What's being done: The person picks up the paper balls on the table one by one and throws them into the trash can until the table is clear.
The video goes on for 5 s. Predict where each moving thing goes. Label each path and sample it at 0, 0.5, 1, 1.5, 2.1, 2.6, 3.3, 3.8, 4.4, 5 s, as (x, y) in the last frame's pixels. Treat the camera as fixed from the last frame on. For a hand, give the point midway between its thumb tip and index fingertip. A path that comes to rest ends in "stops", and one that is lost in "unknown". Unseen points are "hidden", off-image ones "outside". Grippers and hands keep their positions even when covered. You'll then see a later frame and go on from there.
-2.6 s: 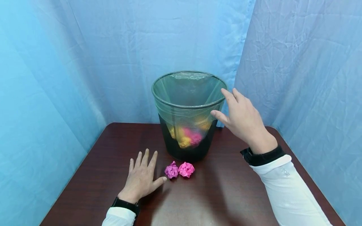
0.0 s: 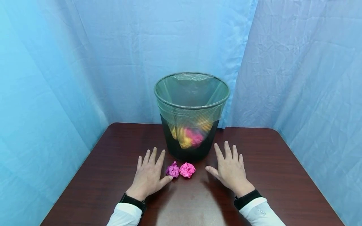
purple crumpled paper ball: (173, 170) (173, 170) (173, 170) (173, 170) (175, 171) (173, 171) (166, 163) (159, 153) (152, 137) (148, 117)

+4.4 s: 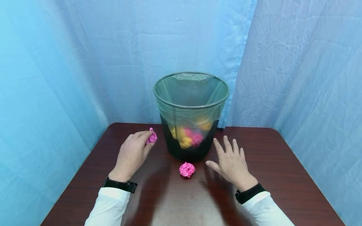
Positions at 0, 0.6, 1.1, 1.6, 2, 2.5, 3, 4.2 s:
purple crumpled paper ball: (152, 137) (147, 117) (152, 100) (162, 92) (167, 91) (171, 91) (170, 91) (191, 134)
left hand: (155, 138) (151, 118) (156, 102) (165, 94) (171, 93) stops

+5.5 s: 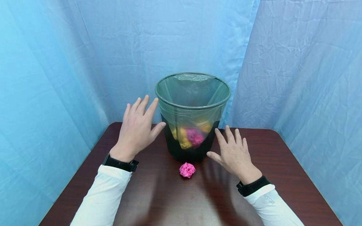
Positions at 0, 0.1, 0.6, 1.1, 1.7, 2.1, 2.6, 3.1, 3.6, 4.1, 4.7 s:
left hand: (162, 112) (162, 113) (161, 121) (163, 133) unknown

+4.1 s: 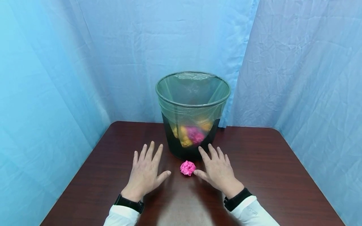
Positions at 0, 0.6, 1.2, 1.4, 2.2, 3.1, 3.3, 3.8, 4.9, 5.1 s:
pink crumpled paper ball: (188, 168) (188, 168) (188, 168) (188, 168) (186, 168) (186, 170) (187, 170) (188, 171) (200, 160) (202, 157)
right hand: (198, 159) (193, 164) (187, 167) (185, 168) (184, 172) (186, 174) (187, 174) (188, 175) (200, 162) (202, 159)

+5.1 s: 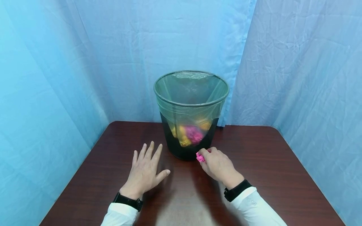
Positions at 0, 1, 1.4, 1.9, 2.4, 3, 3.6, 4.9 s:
pink crumpled paper ball: (201, 157) (217, 139) (222, 131) (230, 120) (236, 109) (239, 97) (226, 89) (215, 91)
right hand: (201, 159) (217, 140) (221, 132) (228, 121) (235, 110) (237, 98) (225, 91) (214, 92)

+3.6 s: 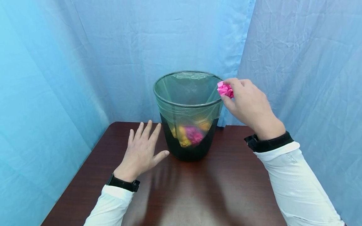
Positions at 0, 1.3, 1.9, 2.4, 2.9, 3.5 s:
pink crumpled paper ball: (225, 90) (214, 91) (213, 91) (200, 128) stops
right hand: (224, 91) (213, 92) (212, 92) (213, 92) (214, 93) (220, 95)

